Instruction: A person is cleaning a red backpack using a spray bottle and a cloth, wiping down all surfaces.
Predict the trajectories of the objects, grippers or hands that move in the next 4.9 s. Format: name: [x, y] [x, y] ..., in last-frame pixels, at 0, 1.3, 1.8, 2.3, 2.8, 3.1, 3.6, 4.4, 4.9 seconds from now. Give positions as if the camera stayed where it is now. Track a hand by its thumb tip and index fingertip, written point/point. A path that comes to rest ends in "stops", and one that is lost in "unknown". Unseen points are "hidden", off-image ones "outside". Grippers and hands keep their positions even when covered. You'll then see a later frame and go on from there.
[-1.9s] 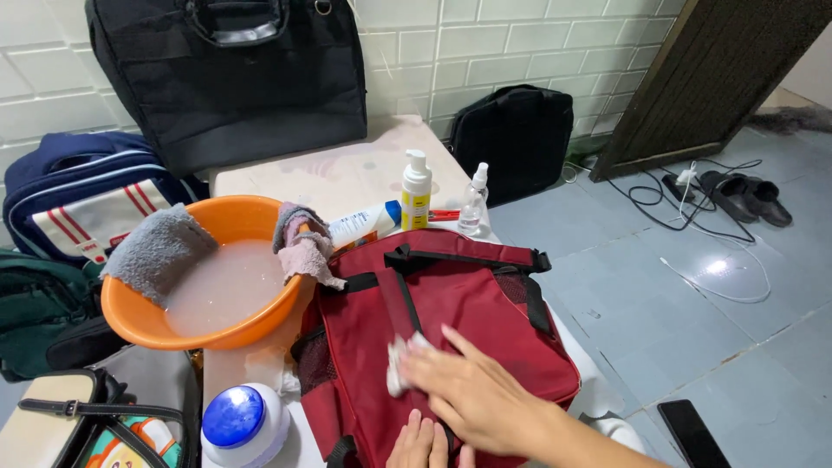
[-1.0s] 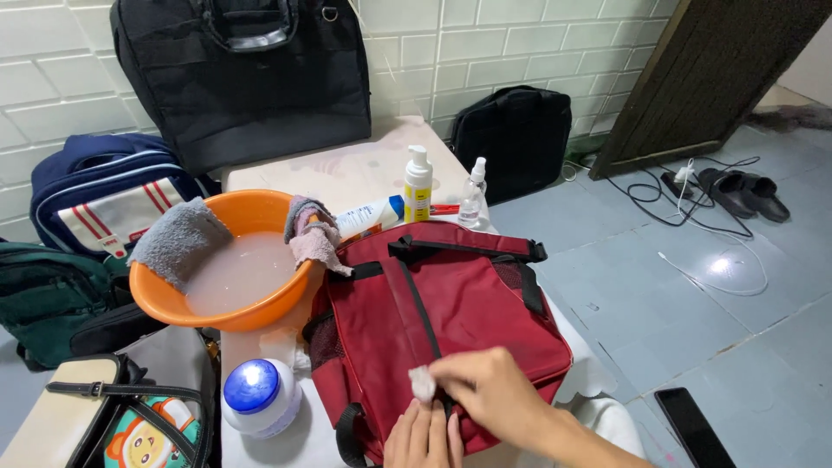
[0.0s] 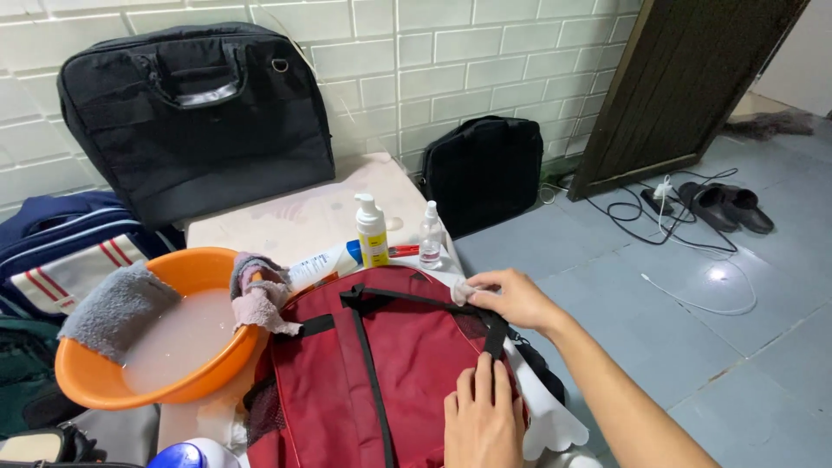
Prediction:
red backpack: [383, 377] hidden [389, 386] [395, 383] [384, 379] [379, 385] [378, 382] [367, 388] [382, 394]
off-white cleaning cloth: [462, 291] [362, 396] [361, 416] [356, 329] [384, 418] [353, 272] [360, 276] [407, 328] [378, 300]
right hand: [477, 301]/[467, 288] [375, 386]/[360, 383] [371, 408]/[357, 403] [362, 320]/[355, 323] [406, 390]/[391, 391] [371, 278]/[361, 276] [348, 303]/[368, 283] [413, 346]/[410, 344] [374, 342]/[388, 305]

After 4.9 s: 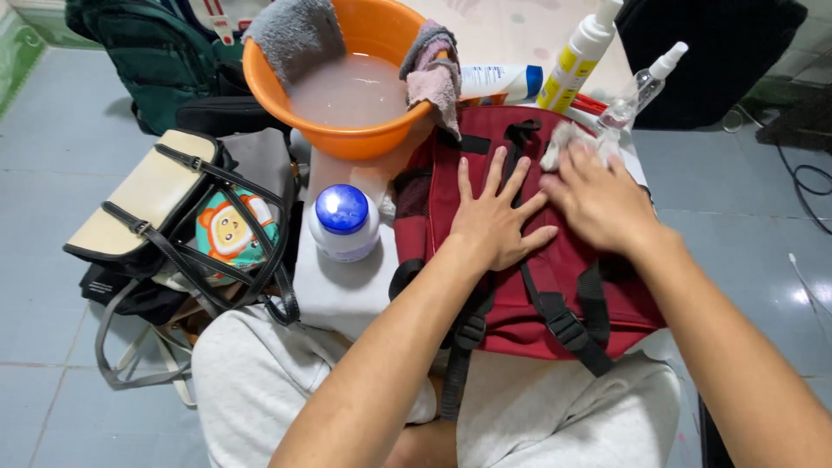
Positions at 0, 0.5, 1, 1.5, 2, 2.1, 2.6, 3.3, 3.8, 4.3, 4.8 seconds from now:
off-white cleaning cloth: [569, 143] [607, 218] [576, 128] [586, 170] [594, 241] [593, 235] [548, 136] [564, 142] [603, 295] [588, 169] [646, 275]
left hand: [553, 231]/[545, 195] [550, 229]/[545, 179] [549, 236]/[543, 185] [549, 234]/[543, 185] [548, 231]/[541, 190] [546, 228]/[541, 190] [536, 210]/[530, 175] stops
right hand: [549, 184]/[569, 155] [570, 260]/[594, 228] [543, 167]/[567, 142] [592, 190]/[599, 158] [555, 260]/[565, 231] [544, 257]/[562, 225] [543, 155]/[554, 131] [554, 167]/[579, 135] [567, 335]/[589, 294] [566, 199]/[594, 167] [638, 315]/[648, 275]

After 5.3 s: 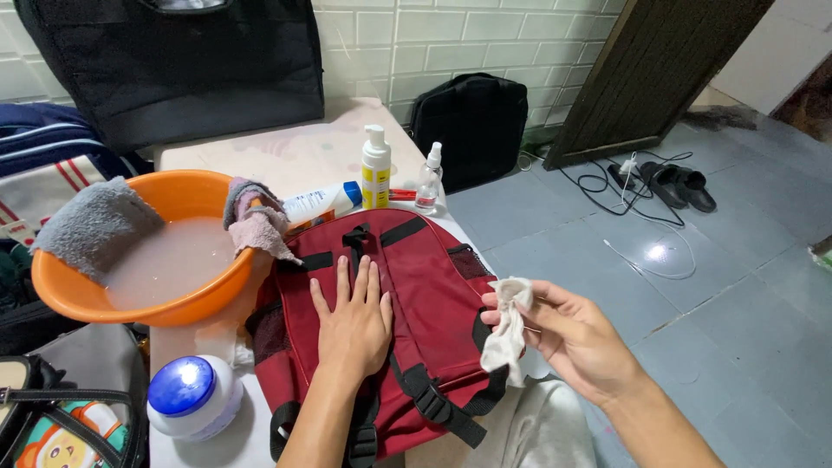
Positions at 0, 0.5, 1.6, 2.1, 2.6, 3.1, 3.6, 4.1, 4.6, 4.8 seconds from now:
red backpack: [383, 328] [368, 306] stops
off-white cleaning cloth: [506, 328] [427, 307] [178, 234] [160, 230] hidden hidden hidden hidden hidden hidden
left hand: [387, 298]/[370, 264] [390, 328]/[402, 306] unknown
right hand: [527, 308]/[499, 283] [449, 287]/[433, 270] [178, 252]/[172, 240] [156, 227]/[142, 244] [145, 232]/[124, 201] [141, 207]/[141, 211] [140, 220]/[135, 193] [137, 178]/[146, 176] [155, 161]/[147, 187] [99, 136]/[107, 166]

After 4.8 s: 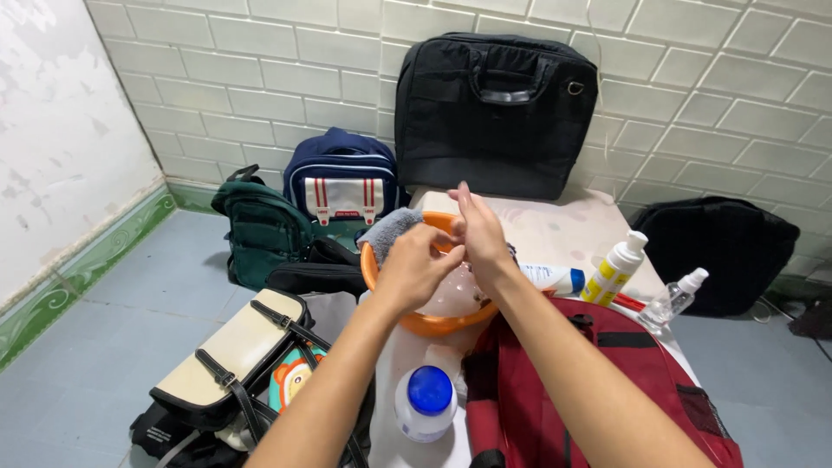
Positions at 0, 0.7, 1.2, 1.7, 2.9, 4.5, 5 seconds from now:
red backpack: [595, 394] [595, 394] [595, 394] [595, 394] [594, 425] hidden hidden
off-white cleaning cloth: hidden [456, 268] [471, 324] [463, 319] stops
crumpled white wipe: hidden hidden hidden hidden [506, 382] [548, 294] [555, 446]
left hand: [463, 253]/[451, 242] [417, 272]/[419, 263] [465, 325]/[461, 329] [444, 322]/[438, 299] outside unknown
right hand: [468, 184]/[445, 199] [485, 272]/[486, 262] [464, 356]/[466, 365] [474, 391]/[461, 366] [515, 389]/[508, 380] [566, 315]/[558, 298] outside/[572, 467]

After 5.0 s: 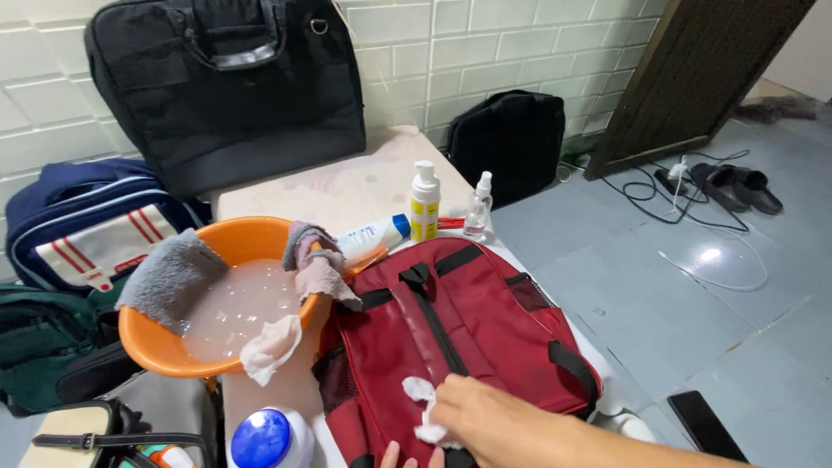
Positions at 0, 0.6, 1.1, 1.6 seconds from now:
crumpled white wipe: [424, 407] [420, 300] [400, 282] [450, 416]
right hand: [449, 434]/[436, 425] [425, 302]/[421, 297] [412, 287]/[412, 281] [468, 433]/[467, 426]

